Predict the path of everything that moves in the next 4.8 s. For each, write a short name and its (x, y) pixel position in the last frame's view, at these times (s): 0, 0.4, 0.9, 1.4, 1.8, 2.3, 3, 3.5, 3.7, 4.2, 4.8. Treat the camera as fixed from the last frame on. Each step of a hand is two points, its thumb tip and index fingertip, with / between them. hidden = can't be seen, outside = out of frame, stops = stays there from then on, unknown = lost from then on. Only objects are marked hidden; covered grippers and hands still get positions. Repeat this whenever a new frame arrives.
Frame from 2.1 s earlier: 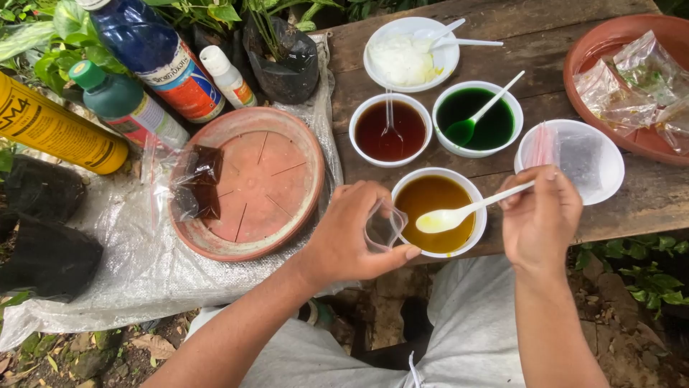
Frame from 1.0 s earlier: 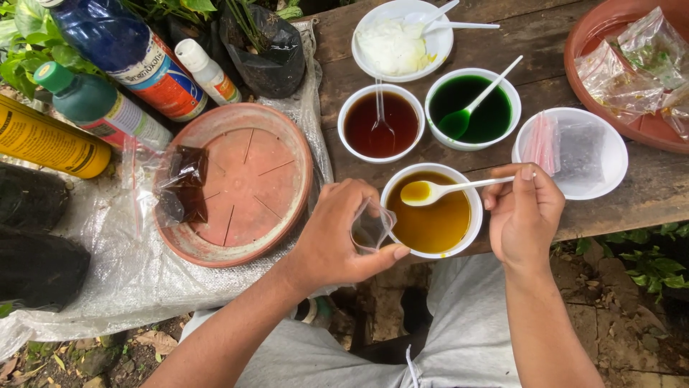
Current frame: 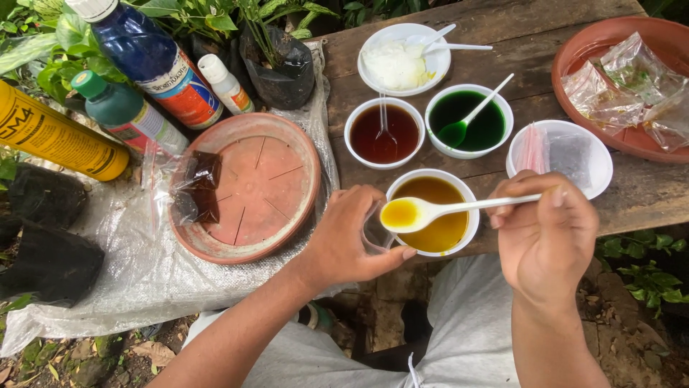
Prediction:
white plastic spoon: (452, 208) (416, 236) (468, 209) (458, 209) (455, 198) (458, 196) (461, 212) (393, 246) (433, 222) (459, 206) (450, 198)
left hand: (412, 251)/(383, 217) (414, 253)/(382, 219) (410, 250)/(380, 219) (407, 244)/(381, 217) (405, 242)/(379, 215) (406, 250)/(380, 218) (417, 251)/(390, 218) (409, 248)/(382, 225) (414, 254)/(384, 216) (410, 254)/(381, 218) (404, 238)/(379, 213)
right hand: (549, 191)/(514, 198) (453, 252)/(430, 240) (555, 198)/(517, 195) (515, 176)/(491, 188) (508, 174)/(486, 182) (521, 177)/(493, 183) (549, 205)/(509, 201) (413, 273)/(392, 253) (489, 224)/(469, 215) (515, 168)/(489, 185) (506, 171)/(480, 185)

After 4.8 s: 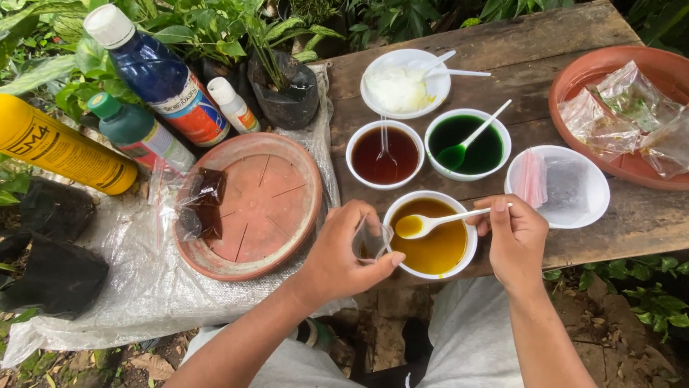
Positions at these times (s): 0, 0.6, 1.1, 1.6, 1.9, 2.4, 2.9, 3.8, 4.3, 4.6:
white plastic spoon: (447, 219) (455, 219) (460, 218) (466, 222) (434, 235) (450, 225) (458, 234) (456, 214) (466, 215) (453, 227)
left hand: (399, 259)/(374, 234) (394, 256)/(372, 236) (399, 266)/(380, 239) (410, 267)/(383, 243) (411, 267)/(386, 232) (408, 264)/(380, 235) (405, 269)/(381, 240) (400, 266)/(377, 238) (405, 262)/(377, 242) (405, 260)/(378, 236)
right hand: (502, 193)/(476, 206) (519, 196)/(490, 205) (531, 197)/(500, 206) (557, 197)/(522, 208) (498, 233)/(470, 229) (535, 226)/(503, 221) (517, 194)/(489, 210) (518, 195)/(489, 204) (549, 198)/(519, 209) (539, 211)/(502, 216)

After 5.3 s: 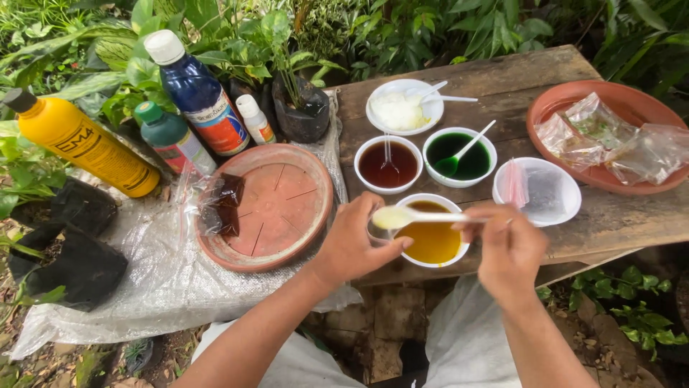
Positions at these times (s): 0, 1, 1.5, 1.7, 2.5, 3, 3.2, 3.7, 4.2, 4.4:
white plastic spoon: (428, 217) (450, 224) (451, 218) (452, 215) (414, 181) (420, 150) (432, 176) (428, 198) (428, 207) (429, 197)
small clear zip bag: (381, 230) (372, 228) (377, 225) (378, 223) (377, 218) (367, 196) (371, 197) (382, 201) stops
left hand: (410, 245)/(382, 216) (404, 233)/(372, 223) (410, 232)/(378, 219) (408, 234)/(378, 218) (406, 219)/(377, 201) (387, 206)/(365, 194) (388, 207)/(369, 194) (406, 216)/(384, 196) stops
right hand: (501, 217)/(466, 216) (508, 207)/(480, 213) (513, 206)/(485, 210) (512, 202)/(485, 206) (462, 148)/(443, 163) (463, 101)/(449, 116) (449, 128)/(440, 150) (418, 165)/(422, 182) (415, 169)/(431, 195) (422, 151)/(430, 174)

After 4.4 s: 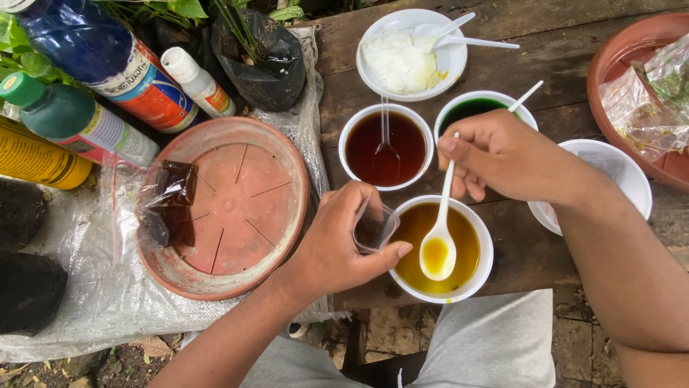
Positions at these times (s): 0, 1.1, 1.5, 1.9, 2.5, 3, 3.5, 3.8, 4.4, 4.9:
white plastic spoon: (444, 213) (419, 188) (454, 166) (438, 188) (419, 223) (442, 228) (450, 195) (432, 178) (412, 180) (457, 180)
right hand: (438, 144)/(448, 176) (484, 145)/(458, 152) (549, 88)/(512, 114) (446, 126)/(442, 158) (416, 175)/(427, 211) (428, 168)/(443, 200) (471, 106)/(464, 142) (484, 90)/(467, 124) (490, 123)/(458, 137) (481, 103)/(469, 136)

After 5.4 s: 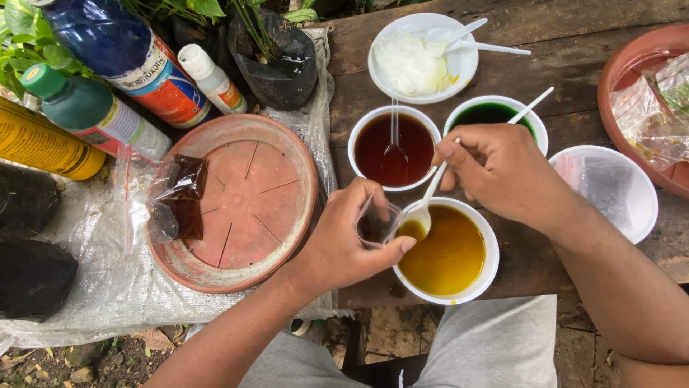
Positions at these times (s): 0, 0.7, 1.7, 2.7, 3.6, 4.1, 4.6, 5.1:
white plastic spoon: (430, 194) (448, 224) (425, 174) (440, 193) (438, 243) (451, 213) (433, 180) (416, 190)
left hand: (407, 244)/(386, 210) (411, 242)/(381, 218) (413, 245)/(396, 199) (399, 238)/(378, 224) (403, 239)/(379, 225) (413, 252)/(380, 231) (416, 257)/(399, 210) (413, 250)/(379, 221)
right hand: (442, 138)/(433, 168) (436, 161)/(445, 193) (488, 110)/(461, 133) (457, 135)/(446, 158) (427, 179)/(441, 211) (459, 133)/(455, 162) (488, 103)/(472, 135) (488, 132)/(457, 151)

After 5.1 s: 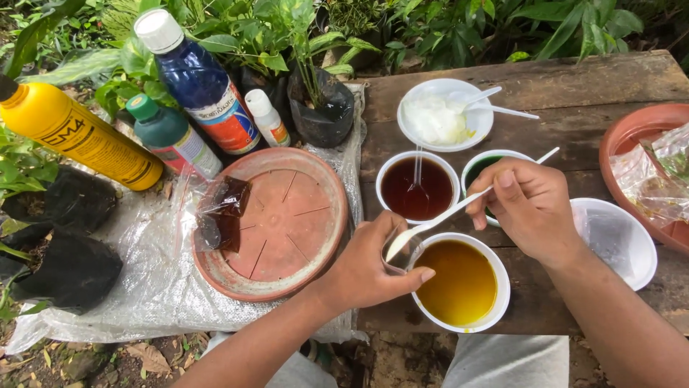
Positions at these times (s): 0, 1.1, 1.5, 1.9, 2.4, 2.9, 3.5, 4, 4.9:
white plastic spoon: (437, 221) (442, 247) (457, 269) (469, 253) (468, 220) (441, 217) (471, 205) (453, 235) (480, 296)
small clear zip bag: (402, 253) (399, 251) (398, 251) (399, 253) (402, 254) (405, 259) (396, 252) (392, 251) (380, 262)
left hand: (433, 271)/(403, 244) (427, 278)/(405, 246) (428, 277)/(405, 244) (428, 277)/(405, 245) (429, 278)/(409, 247) (431, 278)/(419, 243) (423, 267)/(401, 248) (417, 270)/(395, 244) (410, 267)/(389, 256)
right hand: (499, 177)/(474, 191) (453, 199)/(441, 225) (451, 213)/(445, 241) (470, 185)/(466, 214) (506, 152)/(487, 176) (495, 166)/(474, 185) (536, 140)/(510, 169) (461, 174)/(459, 211) outside

